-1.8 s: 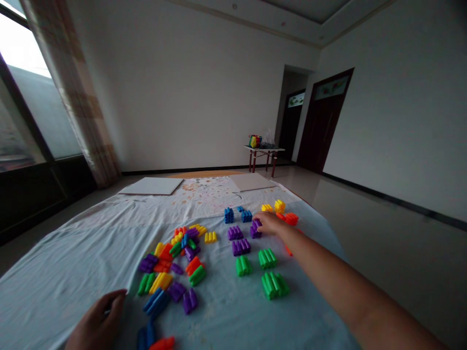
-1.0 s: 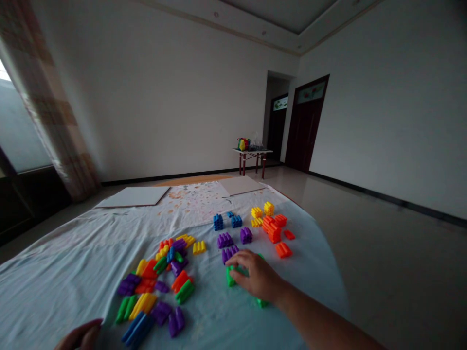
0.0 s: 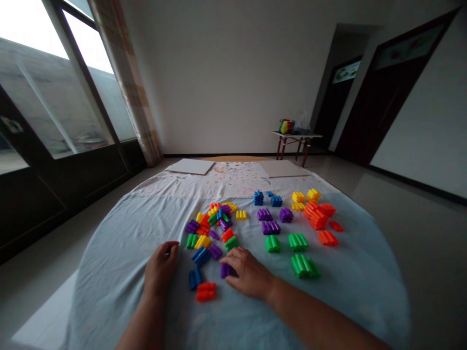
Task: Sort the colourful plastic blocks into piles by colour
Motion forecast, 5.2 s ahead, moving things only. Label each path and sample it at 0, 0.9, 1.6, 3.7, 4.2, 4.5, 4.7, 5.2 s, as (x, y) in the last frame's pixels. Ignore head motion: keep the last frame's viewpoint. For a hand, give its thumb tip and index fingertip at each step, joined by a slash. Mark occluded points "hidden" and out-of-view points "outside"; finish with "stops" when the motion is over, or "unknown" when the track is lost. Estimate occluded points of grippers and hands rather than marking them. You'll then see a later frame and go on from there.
purple plastic block: (227, 270) (269, 222) stops
orange plastic block: (207, 292) (207, 292) (207, 292) (347, 219) (343, 223) stops
right hand: (227, 281)/(218, 264) (272, 230)/(264, 217) (268, 226)/(260, 216) (347, 226)/(337, 213) (345, 227)/(335, 217) (345, 221)/(335, 209) (303, 232)/(293, 225) (227, 246)/(227, 228)

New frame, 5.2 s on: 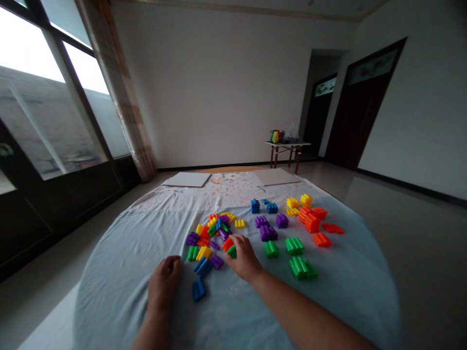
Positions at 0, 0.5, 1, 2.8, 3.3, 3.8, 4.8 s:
orange plastic block: (228, 244) (229, 253) (229, 248) (322, 232) stops
green plastic block: (232, 252) (240, 262) hidden (238, 259) (238, 259) (238, 259) (241, 266)
right hand: (228, 255)/(227, 237) (239, 268)/(232, 247) (229, 253)/(226, 244) (330, 239)/(316, 225) (328, 243)/(323, 228) (326, 238)/(321, 223) (240, 277)/(238, 258)

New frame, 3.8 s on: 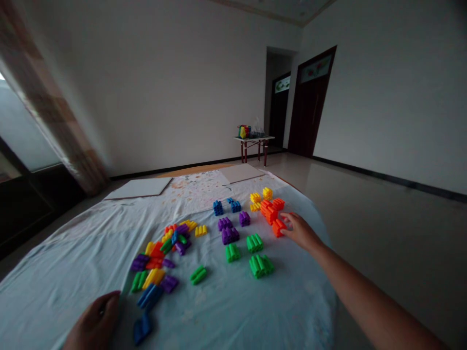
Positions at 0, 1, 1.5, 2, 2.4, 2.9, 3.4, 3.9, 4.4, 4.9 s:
green plastic block: (198, 275) (200, 283) (199, 282) (217, 262) (268, 253) (266, 260) (269, 263) stops
blue plastic block: (150, 297) (150, 297) (150, 297) (150, 297) (150, 297) (150, 297) (150, 297) (169, 284) (186, 271) (188, 281)
blue plastic block: (142, 329) (142, 329) (142, 329) (142, 329) (142, 329) (142, 329) (142, 329) (165, 296) (171, 291) (171, 291)
yellow plastic block: (154, 279) (154, 279) (154, 279) (154, 279) (154, 279) (154, 279) (154, 279) (167, 266) (178, 261) (178, 261)
right hand: (283, 230)/(278, 216) (197, 299)/(195, 276) (202, 293)/(193, 272) (221, 277)/(210, 250) (273, 264)/(262, 243) (273, 267)/(262, 246) (178, 304)/(171, 289) (155, 316)/(154, 292) (194, 268)/(181, 265) (187, 291)/(182, 276)

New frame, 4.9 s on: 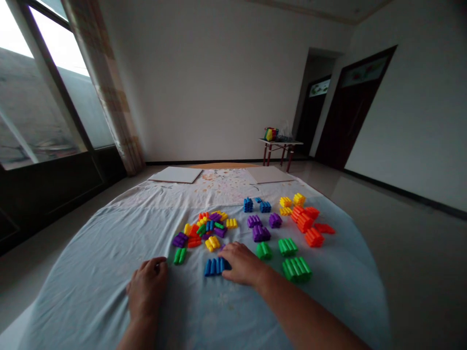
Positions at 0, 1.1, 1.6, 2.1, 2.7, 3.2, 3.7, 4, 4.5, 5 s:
blue plastic block: (223, 264) (249, 200) (247, 199) hidden hidden (248, 201) stops
purple plastic block: (205, 264) (205, 264) (205, 264) (205, 264) (205, 264) (205, 264) (232, 262) (227, 266) hidden hidden
yellow plastic block: (212, 243) (212, 243) (212, 243) (212, 243) (212, 243) (212, 243) (211, 271) stops
green plastic block: (180, 256) (180, 256) (180, 256) (180, 256) (180, 256) (180, 256) (180, 256) (180, 256) (174, 280) (170, 286)
purple plastic block: (180, 240) (180, 240) (180, 240) (180, 240) (180, 240) (180, 240) (180, 240) (180, 240) (182, 263) (187, 280)
left hand: (162, 262)/(166, 261) (162, 260)/(166, 261) (162, 262)/(166, 263) (161, 262)/(166, 262) (162, 262)/(167, 262) (163, 264)/(168, 257) (160, 265)/(164, 259) (158, 265)/(161, 260) (158, 267)/(166, 259) (152, 270)/(160, 259)
right hand: (222, 273)/(216, 259) (253, 205)/(246, 197) (252, 203)/(244, 197) unknown

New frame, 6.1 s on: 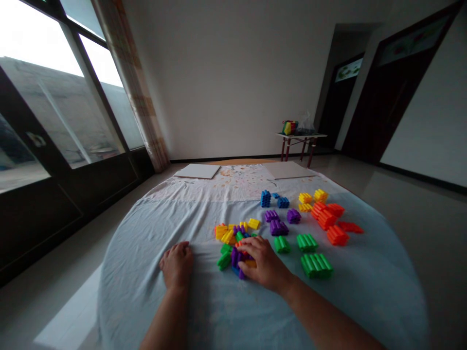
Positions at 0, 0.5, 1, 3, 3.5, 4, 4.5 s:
purple plastic block: (238, 262) (215, 282) stops
orange plastic block: (242, 245) (239, 256) (239, 254) (296, 265) (283, 280) stops
right hand: (241, 264)/(236, 251) (249, 260)/(238, 256) (244, 262)/(239, 249) (300, 272)/(291, 259) (287, 289)/(282, 277) (345, 266)/(318, 246) (341, 271)/(319, 250)

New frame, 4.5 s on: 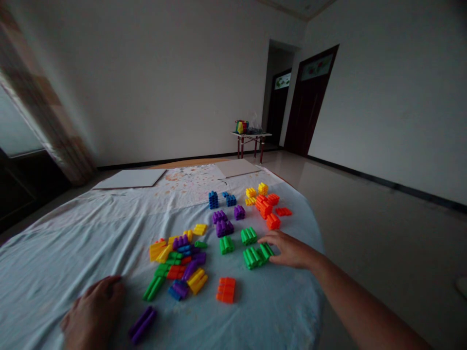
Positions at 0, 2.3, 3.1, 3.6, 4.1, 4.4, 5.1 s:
orange plastic block: (226, 290) (243, 244) (273, 193) (273, 198) (269, 199) stops
yellow plastic block: (199, 229) (199, 229) (199, 229) (199, 229) (199, 229) (197, 231) (185, 248)
right hand: (274, 259)/(257, 244) (244, 260)/(240, 232) (271, 196)/(273, 192) (274, 194)/(275, 195) (234, 200)/(230, 195) (196, 236)/(194, 230) (181, 258)/(181, 243)

